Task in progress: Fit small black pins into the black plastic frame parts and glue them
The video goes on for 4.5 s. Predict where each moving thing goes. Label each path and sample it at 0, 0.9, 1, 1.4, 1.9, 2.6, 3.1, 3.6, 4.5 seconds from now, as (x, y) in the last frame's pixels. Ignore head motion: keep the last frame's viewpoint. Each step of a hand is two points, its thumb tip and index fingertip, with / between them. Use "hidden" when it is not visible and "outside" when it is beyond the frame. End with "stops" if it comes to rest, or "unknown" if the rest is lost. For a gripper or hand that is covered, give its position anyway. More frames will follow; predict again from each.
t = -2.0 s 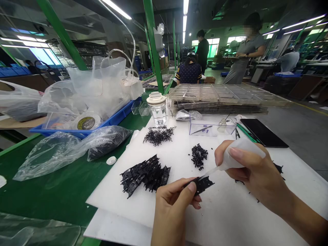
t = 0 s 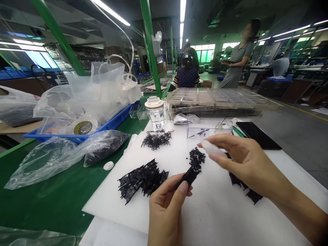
white squeeze glue bottle: (213, 150) (202, 192) stops
black plastic frame part: (188, 178) (180, 181) (179, 181) (182, 182) (184, 178) (187, 176) (186, 177) (186, 170) (182, 178)
thin metal pick tool: (222, 123) (222, 123) (222, 123) (222, 123) (232, 107) (199, 153) (209, 132) (234, 114) (221, 122)
left hand: (188, 181)/(184, 175) (180, 181)/(177, 179) (180, 181)/(177, 179) (182, 181)/(182, 180) (182, 178)/(184, 176) (184, 175)/(187, 177) (181, 175)/(185, 178) (180, 175)/(173, 167) (186, 183)/(178, 178)
right hand: (208, 156)/(204, 144) (224, 190)/(207, 165) (226, 148)/(222, 145) (223, 120)/(225, 122) (235, 107)/(236, 105) (199, 153)/(198, 147) (214, 125)/(213, 122) (239, 109)/(236, 108) (200, 136)/(198, 139)

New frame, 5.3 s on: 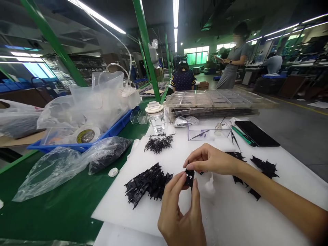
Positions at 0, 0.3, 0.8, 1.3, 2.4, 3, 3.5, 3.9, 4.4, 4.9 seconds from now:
black plastic frame part: (189, 178) (189, 178) (191, 174) (182, 177) (177, 180) (174, 182) (171, 183) stops
left hand: (195, 182)/(189, 176) (195, 183)/(190, 177) (182, 178)/(181, 176) (178, 176)/(182, 180) (174, 180)/(176, 180) (171, 181)/(174, 181) (169, 181)/(171, 183) (168, 181)/(172, 184) (168, 179)/(171, 183) (164, 178)/(170, 180)
right hand: (187, 170)/(184, 171) (188, 175)/(183, 172) (188, 168)/(183, 167) (178, 173)/(173, 174) unknown

